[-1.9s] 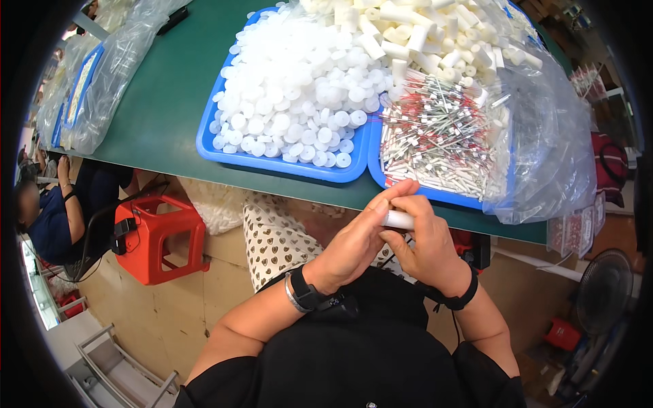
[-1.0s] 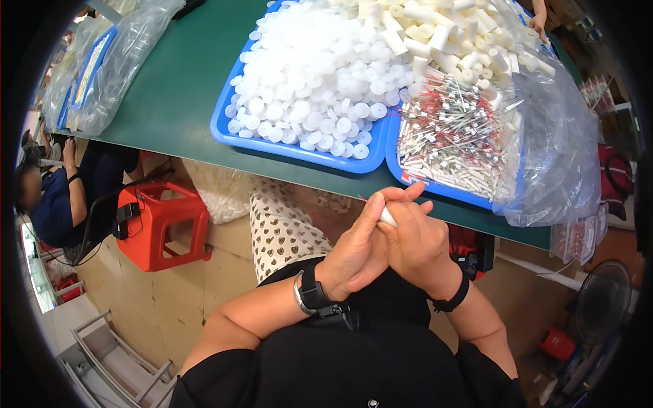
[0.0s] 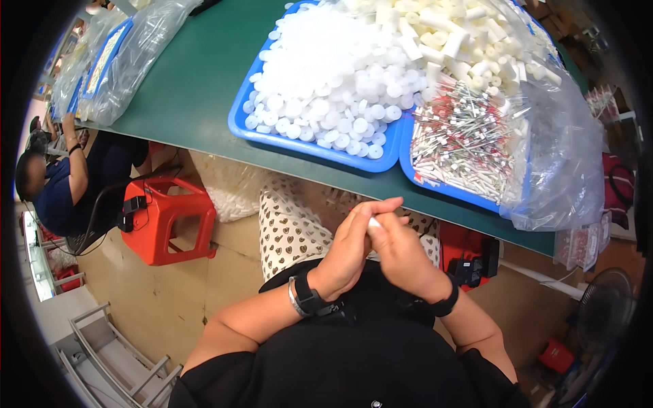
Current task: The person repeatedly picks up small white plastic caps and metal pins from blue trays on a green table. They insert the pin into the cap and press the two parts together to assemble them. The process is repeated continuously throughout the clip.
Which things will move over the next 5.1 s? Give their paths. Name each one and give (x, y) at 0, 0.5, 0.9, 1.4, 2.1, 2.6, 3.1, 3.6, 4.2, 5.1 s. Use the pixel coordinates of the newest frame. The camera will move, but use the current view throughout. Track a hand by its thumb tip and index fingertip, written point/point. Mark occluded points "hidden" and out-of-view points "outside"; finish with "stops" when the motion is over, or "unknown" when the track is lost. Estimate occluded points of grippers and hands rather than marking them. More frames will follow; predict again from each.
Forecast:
round white plastic cap: hidden hidden hidden (399, 115) (411, 183) (414, 187) (420, 192) (419, 192) (408, 183) (417, 177)
metal pin with red wires: hidden hidden hidden (497, 168) (455, 187) (457, 191) (429, 198) (426, 196) (424, 201) (436, 188)
left hand: (364, 202)/(396, 205) (339, 203)/(343, 200) (383, 144)/(389, 124) (395, 122)/(394, 109) (396, 171)/(413, 170) (402, 176)/(415, 173) (414, 188)/(421, 176) (411, 191)/(427, 188) (397, 178)/(410, 177) (408, 172)/(416, 166)
right hand: (368, 229)/(369, 219) (406, 224)/(413, 211) (459, 170)/(461, 164) (507, 171)/(503, 162) (469, 187)/(464, 179) (468, 192)/(464, 184) (438, 208)/(439, 203) (434, 204)/(435, 201) (475, 195)/(475, 184) (465, 201)/(468, 195)

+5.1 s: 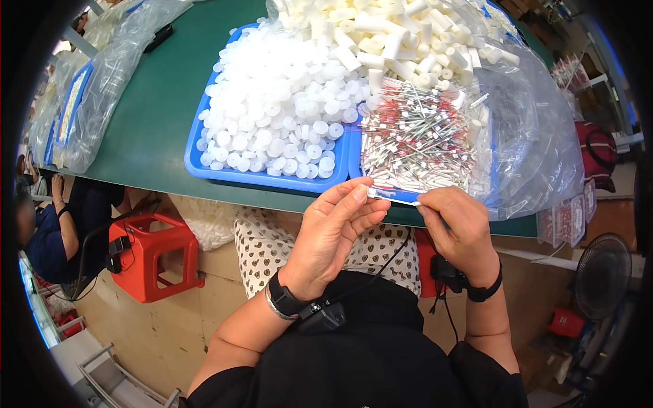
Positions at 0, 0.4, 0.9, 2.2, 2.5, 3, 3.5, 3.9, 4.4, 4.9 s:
round white plastic cap: (369, 191) (363, 188) (387, 202) (383, 210) (381, 212) (382, 212) (381, 207) (381, 207) (368, 224) (352, 212)
metal pin with red wires: (391, 199) (386, 196) (395, 206) (394, 232) (393, 233) (394, 231) (397, 220) (392, 221) (407, 246) (396, 222)
white foam cylinder: hidden hidden hidden (404, 214) (402, 215) (405, 212) (394, 215) (393, 215) (383, 231) (373, 217)
left hand: (358, 188)/(369, 179) (350, 186)/(363, 178) (382, 209)/(390, 187) (376, 211)/(392, 201) (373, 209)/(390, 202) (372, 207)/(390, 202) (376, 212)/(385, 197) (382, 216)/(388, 192) (390, 229)/(390, 218) (368, 196)/(378, 209)
right hand: (424, 207)/(425, 201) (423, 204)/(425, 197) (406, 203)/(398, 221) (399, 228)/(404, 210) (397, 227)/(407, 214) (397, 226)/(411, 217) (391, 226)/(402, 215) (402, 224)/(405, 216) (481, 124)/(474, 105) (434, 220)/(435, 194)

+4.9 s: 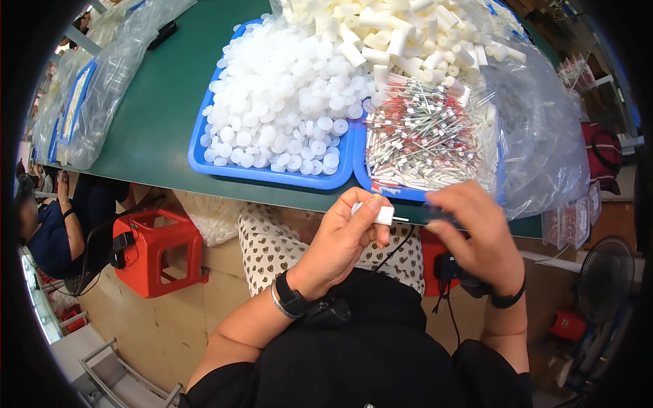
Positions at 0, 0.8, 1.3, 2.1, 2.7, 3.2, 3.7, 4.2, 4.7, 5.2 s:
round white plastic cap: (356, 209) (355, 214) (370, 230) (363, 215) (357, 210) (341, 224) hidden hidden hidden hidden
white foam cylinder: (377, 214) (374, 212) (385, 232) (378, 220) (371, 218) (353, 236) (334, 216) hidden hidden hidden
clear plastic tube: (439, 214) (398, 211) hidden hidden hidden (366, 253) hidden hidden hidden hidden
round white plastic cap: hidden hidden hidden hidden hidden hidden hidden hidden (343, 169) (355, 198)
metal pin with red wires: hidden hidden hidden hidden hidden hidden hidden hidden (415, 175) (384, 201)
left hand: (373, 193)/(382, 206) (375, 208)/(378, 201) (396, 239)/(404, 196) (353, 198)/(386, 184) (337, 199)/(381, 183) (323, 202)/(366, 194) (311, 227)/(324, 228) (335, 171)/(337, 152) (346, 175)/(347, 160) (338, 191)/(353, 186)
right hand: (439, 219)/(441, 192) (393, 230)/(402, 210) (381, 239)/(382, 225) (368, 230)/(372, 208) (361, 227)/(366, 213) (363, 217)/(340, 246) (339, 238)/(345, 219) (421, 166)/(415, 157) (415, 185)/(423, 177) (400, 208)/(400, 196)

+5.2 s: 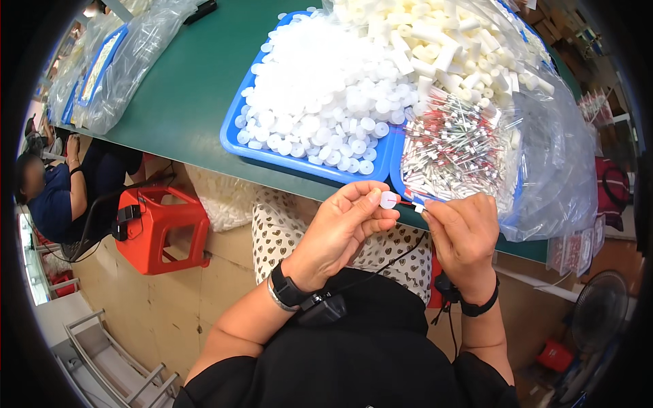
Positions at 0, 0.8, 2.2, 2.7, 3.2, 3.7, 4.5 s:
round white plastic cap: (388, 200) (401, 210) (404, 201) (404, 194) (413, 198) (400, 197) (410, 200)
metal pin with red wires: (416, 207) (410, 212) (421, 215) (425, 208) (421, 205) (414, 214) (425, 221)
left hand: (373, 191)/(387, 189) (394, 206)/(408, 201) (395, 198)/(408, 188) (395, 189)/(409, 179) (406, 203)/(420, 183) (389, 189)/(405, 186) (399, 195)/(420, 191)
right hand: (429, 215)/(433, 203) (416, 220)/(417, 219) (477, 202)/(481, 201) (451, 223)/(458, 219) (431, 210)/(419, 206) (496, 114)/(494, 102) (492, 182)/(499, 167)

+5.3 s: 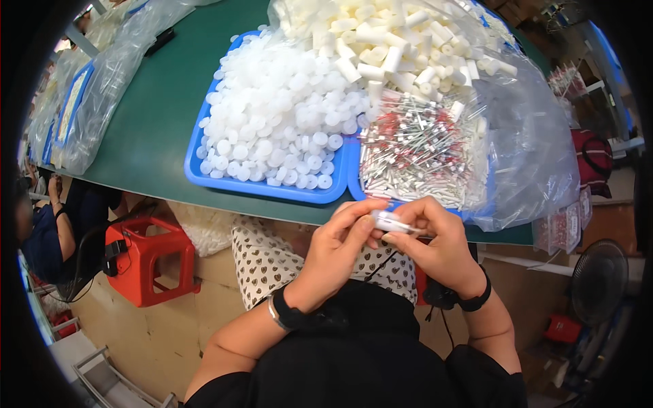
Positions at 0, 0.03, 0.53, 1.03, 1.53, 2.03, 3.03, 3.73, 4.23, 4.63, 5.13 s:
round white plastic cap: (375, 216) (374, 215) (373, 226) (359, 228) (344, 217) (356, 244) (344, 229) (329, 240) hidden hidden hidden
metal pin with red wires: (395, 225) (394, 224) (403, 252) (399, 240) (386, 225) hidden hidden hidden hidden hidden hidden
white foam cylinder: (390, 220) (390, 220) (386, 236) (378, 233) (366, 221) (371, 243) (359, 232) (341, 251) hidden hidden hidden
clear plastic tube: hidden hidden hidden hidden (393, 229) hidden hidden (354, 266) hidden hidden hidden
left hand: (370, 219)/(384, 207) (369, 220)/(382, 206) (383, 231)/(390, 213) (378, 225)/(386, 229) (359, 203)/(373, 211) (386, 252)/(392, 212) (328, 206)/(366, 192) (316, 214)/(359, 209) (298, 233)/(311, 237) (326, 190)/(326, 180) (319, 171)/(326, 158)
right hand: (394, 232)/(403, 222) (395, 231)/(403, 220) (459, 160)/(460, 156) (487, 142)/(499, 143) (389, 244)/(395, 224) (372, 250)/(369, 235) (350, 239)/(357, 219) (346, 240)/(330, 251) (326, 251)/(330, 229) (411, 162)/(413, 157) (430, 165)/(429, 150)

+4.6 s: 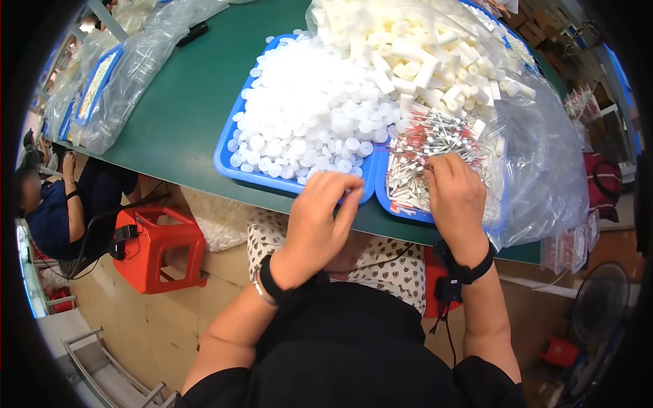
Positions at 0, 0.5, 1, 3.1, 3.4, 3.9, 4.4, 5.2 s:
round white plastic cap: hidden hidden (381, 203) (391, 219) (391, 214) (390, 206) (400, 214) (390, 216)
metal pin with red wires: hidden hidden (448, 169) (408, 237) (408, 231) (412, 217) (411, 219) (401, 234)
thin white sleeve: hidden hidden hidden hidden hidden (449, 225) (422, 225) (403, 237)
left hand: (353, 194)/(355, 184) (347, 176)/(355, 163) (374, 195)/(386, 191) (381, 209)/(398, 212) (381, 205)/(399, 206) (379, 200)/(394, 194) (394, 211)/(405, 196) (380, 211)/(396, 205)
right hand: (434, 174)/(436, 169) (451, 178)/(452, 164) (461, 174)/(462, 169) (472, 202)/(475, 198) (484, 200)/(485, 194) (444, 226)/(442, 223) (426, 224)/(425, 224) (491, 134)/(482, 124)

